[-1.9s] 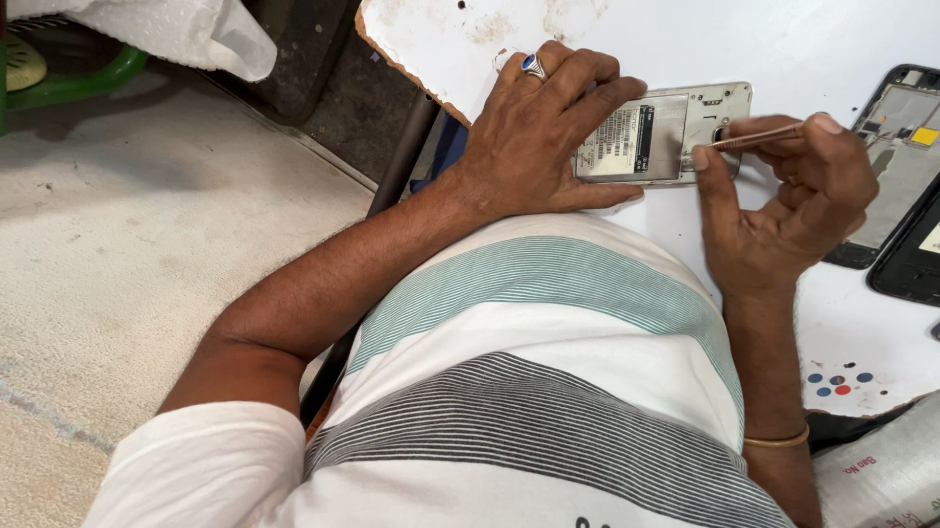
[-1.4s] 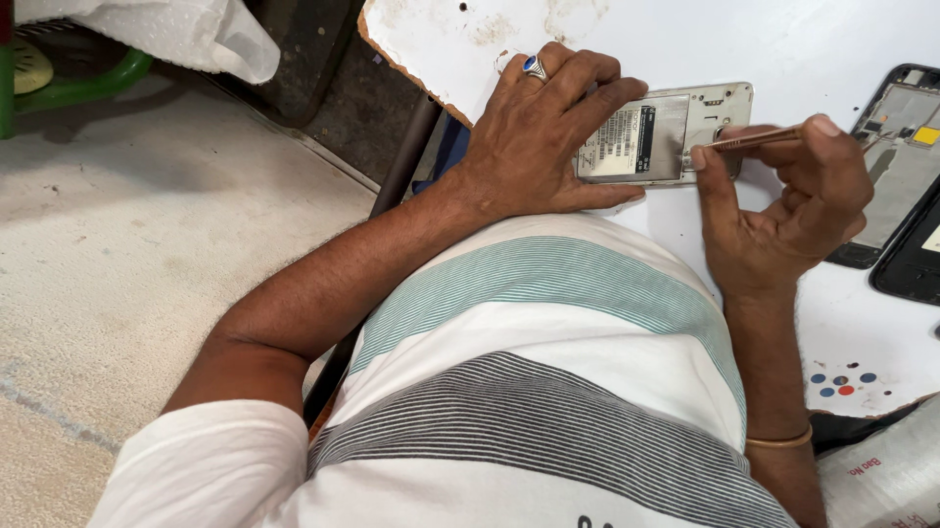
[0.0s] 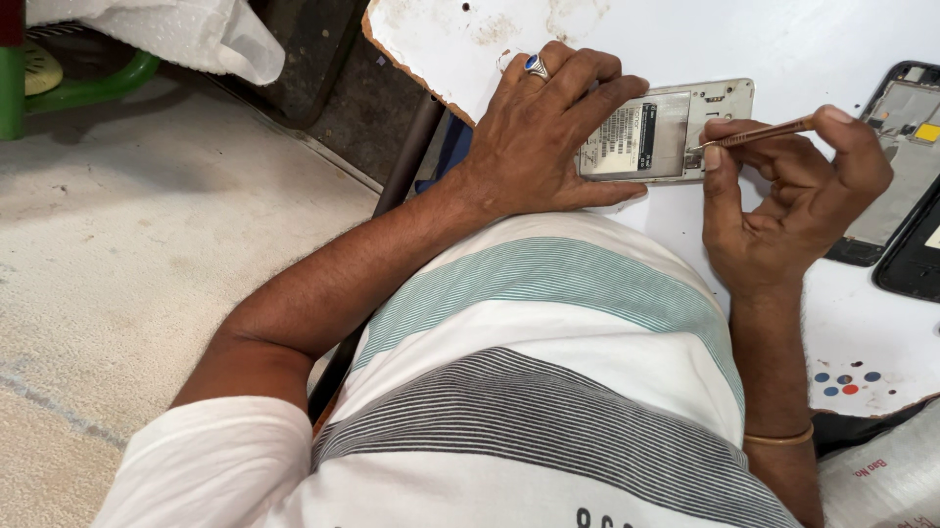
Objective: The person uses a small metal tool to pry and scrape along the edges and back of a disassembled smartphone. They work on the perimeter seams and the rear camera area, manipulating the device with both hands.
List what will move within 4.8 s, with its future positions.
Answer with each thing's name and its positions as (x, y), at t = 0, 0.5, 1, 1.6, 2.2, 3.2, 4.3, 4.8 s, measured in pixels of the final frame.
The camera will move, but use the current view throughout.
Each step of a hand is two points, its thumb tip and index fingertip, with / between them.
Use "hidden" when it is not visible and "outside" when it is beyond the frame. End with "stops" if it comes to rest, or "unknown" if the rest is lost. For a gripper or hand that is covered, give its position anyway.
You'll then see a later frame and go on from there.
right hand: (712, 143)/(807, 123) (712, 145)/(800, 120) (715, 148)/(822, 122) (726, 142)/(833, 129) (724, 139)/(827, 127) (721, 146)/(815, 123) (711, 149)/(811, 118) (712, 142)/(820, 119)

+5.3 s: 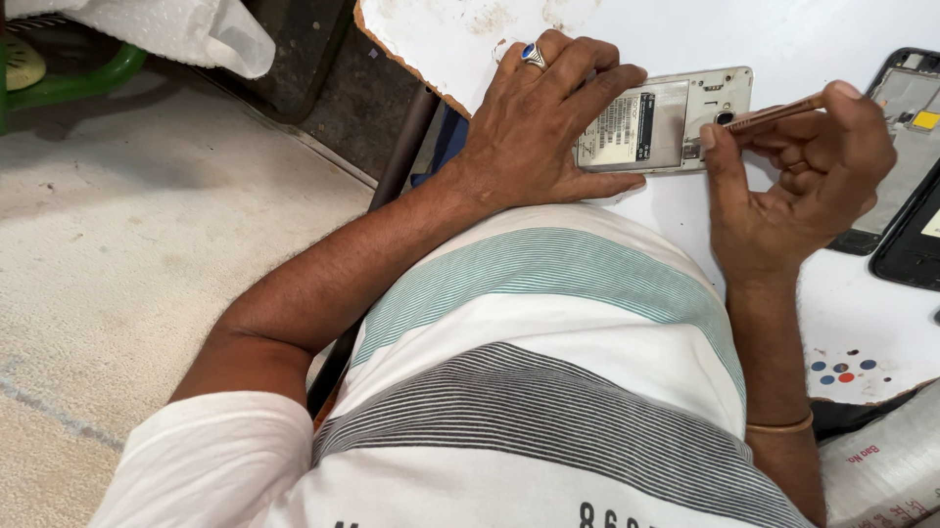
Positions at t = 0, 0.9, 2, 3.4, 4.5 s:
white smartphone without back cover: (651, 123) (647, 126) (669, 86) (656, 144) (652, 140)
small copper-colored screwdriver: (764, 116) (743, 124) (875, 141) (809, 115) (776, 126)
left hand: (631, 190)/(634, 80) (629, 191)/(631, 78) (636, 135)/(653, 79) (650, 187)/(664, 83) (646, 187)/(661, 85)
right hand: (711, 137)/(824, 101) (702, 134)/(785, 106) (810, 137)/outside (753, 134)/(882, 109) (731, 134)/(839, 112)

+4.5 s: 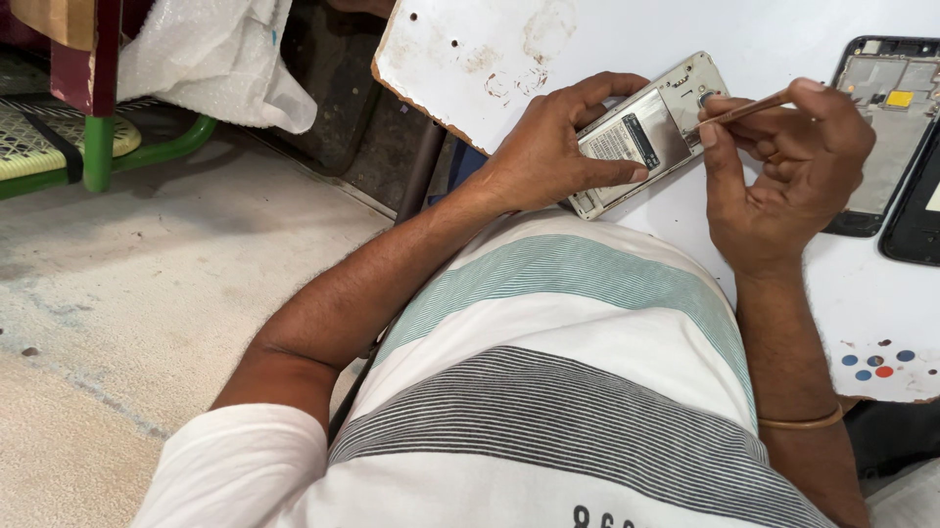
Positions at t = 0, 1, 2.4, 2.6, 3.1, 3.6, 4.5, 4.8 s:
small copper-colored screwdriver: (746, 110) (750, 103) (758, 101) (762, 103) (760, 102) (758, 99) (749, 101) (756, 92)
right hand: (710, 123)/(797, 90) (712, 118)/(798, 90) (717, 116)/(813, 85) (711, 119)/(824, 84) (715, 123)/(814, 91) (703, 121)/(819, 78) (702, 122)/(807, 71) (711, 115)/(816, 67)

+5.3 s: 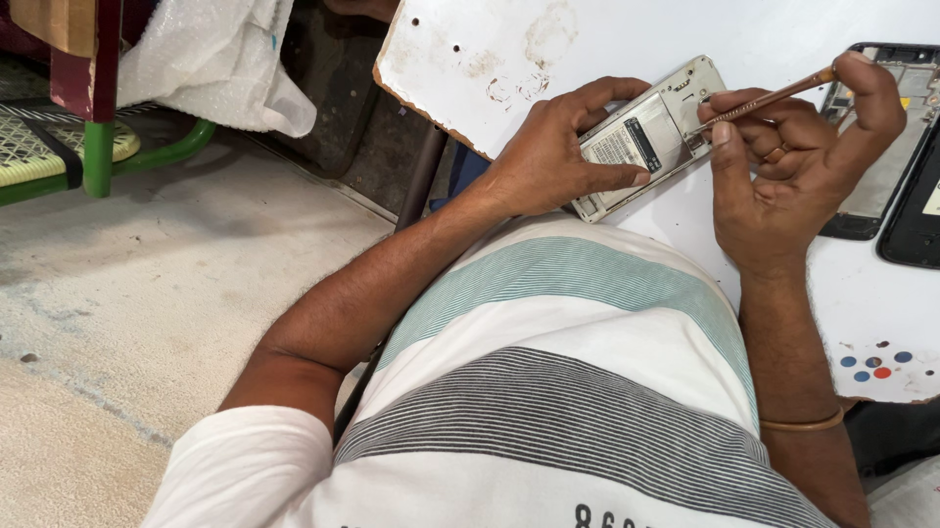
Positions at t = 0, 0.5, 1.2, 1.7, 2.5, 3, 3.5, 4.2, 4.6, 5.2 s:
right hand: (722, 117)/(828, 72) (718, 119)/(824, 73) (719, 119)/(827, 73) (721, 120)/(828, 74) (719, 130)/(817, 100) (722, 131)/(817, 97) (720, 124)/(813, 100) (719, 123)/(827, 92) (717, 118)/(827, 80) (717, 125)/(814, 90)

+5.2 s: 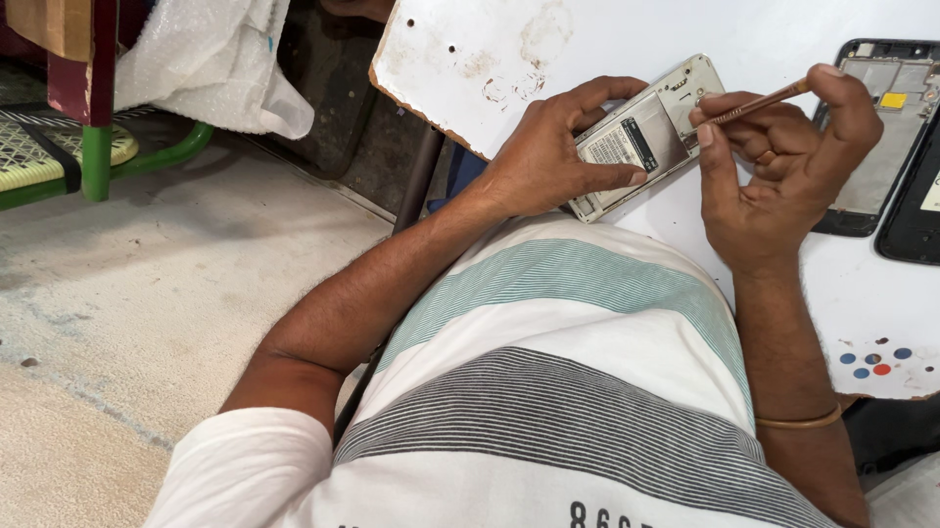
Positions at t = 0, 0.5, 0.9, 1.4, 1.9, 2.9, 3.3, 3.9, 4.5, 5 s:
small copper-colored screwdriver: (750, 107) (757, 102) (757, 102) (760, 102) (761, 102) (775, 104) (774, 104) (763, 109) stops
right hand: (709, 123)/(803, 87) (710, 127)/(812, 85) (709, 128)/(813, 81) (713, 121)/(814, 87) (715, 118)/(821, 77) (726, 117)/(841, 81) (725, 117)/(841, 74) (720, 126)/(821, 96) (718, 128)/(820, 93) (720, 129)/(830, 83)

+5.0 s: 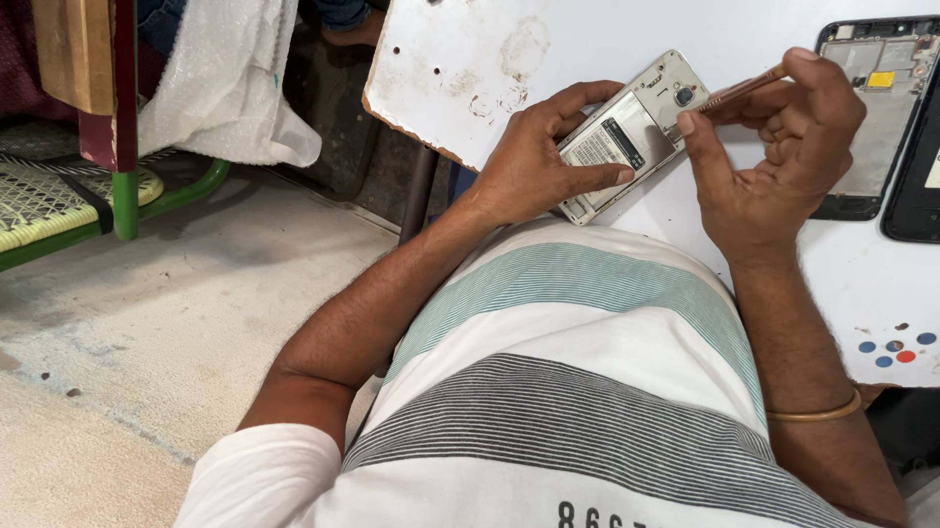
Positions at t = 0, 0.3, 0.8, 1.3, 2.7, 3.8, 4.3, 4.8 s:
white smartphone without back cover: (621, 139) (621, 140) (622, 140) (623, 141) (621, 140) (630, 90) (655, 64) (635, 134)
small copper-colored screwdriver: (731, 94) (730, 99) (729, 98) (731, 100) (732, 89) (873, 93) hidden hidden
left hand: (625, 185)/(618, 92) (628, 185)/(620, 89) (630, 185)/(623, 91) (627, 184)/(619, 90) (628, 186)/(619, 91) (581, 116)/(636, 94) (623, 108)/(613, 15) (614, 185)/(636, 79)
right hand: (693, 121)/(786, 68) (692, 117)/(781, 76) (689, 114)/(776, 76) (689, 119)/(780, 75) (695, 113)/(793, 48) (815, 109)/outside (824, 184)/(866, 165) (858, 152)/(882, 131)

